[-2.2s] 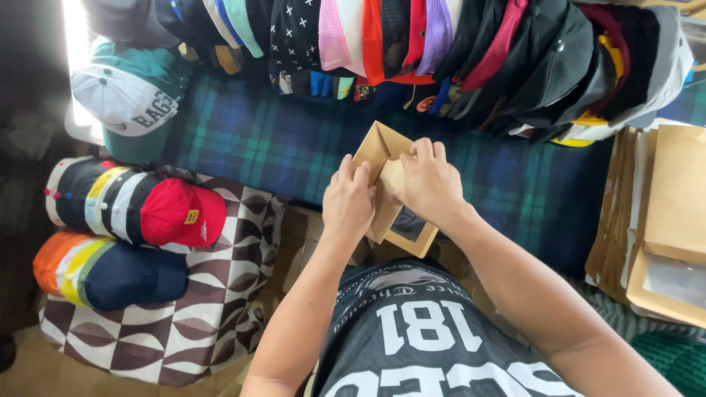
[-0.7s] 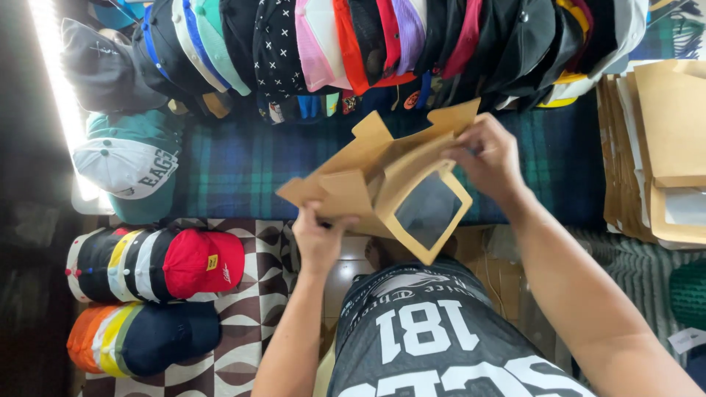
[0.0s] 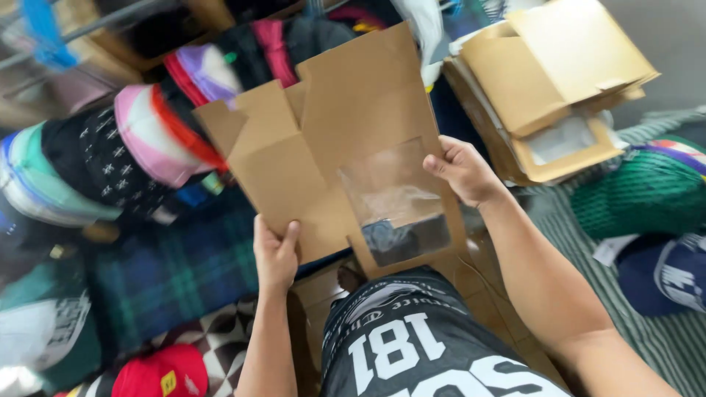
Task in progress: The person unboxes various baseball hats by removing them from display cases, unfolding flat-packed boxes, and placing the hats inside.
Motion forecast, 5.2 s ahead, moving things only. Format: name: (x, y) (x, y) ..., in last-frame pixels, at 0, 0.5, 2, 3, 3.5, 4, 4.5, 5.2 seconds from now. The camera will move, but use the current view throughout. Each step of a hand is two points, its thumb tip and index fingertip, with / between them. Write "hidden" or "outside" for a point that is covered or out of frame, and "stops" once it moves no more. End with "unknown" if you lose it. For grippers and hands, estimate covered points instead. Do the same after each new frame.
brown cardboard window box: (342, 154) outside hidden hidden hidden hidden hidden hidden
brown cardboard window box: hidden hidden outside outside outside outside (448, 94) (329, 206)
green camouflage baseball cap: hidden hidden hidden hidden hidden outside (440, 92) (325, 213)
left hand: (292, 221)/(280, 209) (392, 180)/(369, 157) (389, 177)/(370, 158) (385, 199)/(368, 181) (388, 221)/(373, 204) (383, 232)/(366, 215) (449, 163)/(373, 88) (347, 247)/(293, 228)
right hand: (417, 163)/(415, 147) outside outside outside outside outside (542, 55)/(541, 39) (352, 197)/(358, 188)

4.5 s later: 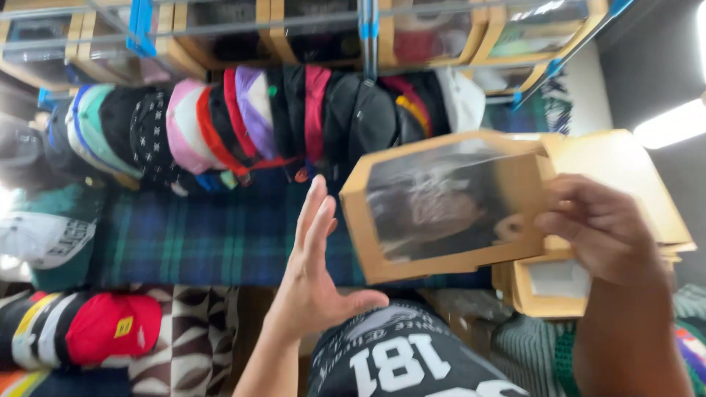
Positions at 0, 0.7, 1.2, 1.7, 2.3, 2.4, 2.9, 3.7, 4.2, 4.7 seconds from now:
brown cardboard window box: (447, 206) (305, 253) (306, 251) (306, 245) (314, 260) (324, 262) (349, 258) (286, 275) (305, 295) (329, 275)
green camouflage baseball cap: (436, 204) (286, 263) (291, 259) (295, 253) (320, 266) (325, 265) (354, 259) (536, 146) (468, 118) (477, 123)
left hand: (382, 297)/(333, 205) (299, 303)/(258, 264) (310, 303)/(258, 257) (315, 286)/(271, 234) (268, 291)/(284, 246) (278, 292)/(296, 260) (315, 296)/(296, 269) (234, 313)/(249, 291) (254, 330)/(267, 310) (278, 299)/(276, 278)
right hand: (537, 220)/(542, 205) (324, 259)/(332, 253) (320, 268)/(334, 261) (330, 273)/(335, 269) (351, 269)/(362, 257) (358, 267)/(363, 245) (375, 255)/(385, 248) (570, 148)/(560, 150) (485, 122)/(480, 124) (510, 125)/(504, 96)

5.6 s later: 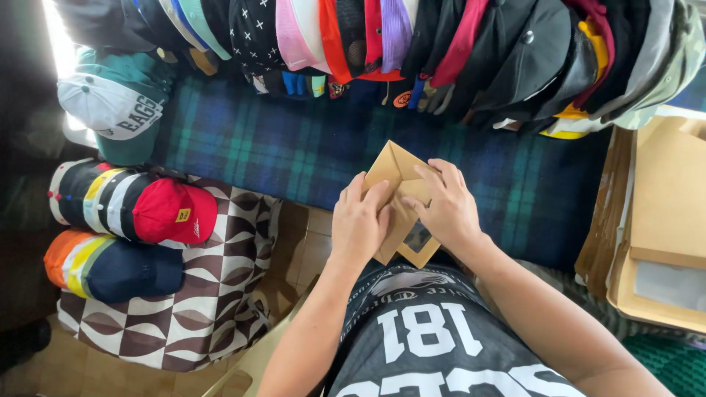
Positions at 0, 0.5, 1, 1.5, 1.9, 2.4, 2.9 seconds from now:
brown cardboard window box: (399, 204) (389, 202) (384, 203) (380, 211) (358, 202) (386, 187) (465, 147)
left hand: (386, 207)/(384, 185) (368, 205)/(365, 169) (338, 177)/(338, 177) (330, 232)/(323, 237) (298, 200)/(283, 196) (322, 149)/(296, 137) (395, 117)/(343, 62)
right hand: (403, 202)/(419, 166) (396, 233)/(411, 180) (429, 207)/(431, 212) (437, 214)/(391, 198) (426, 203)/(441, 170) (480, 193)/(499, 136) (556, 155)/(543, 162)

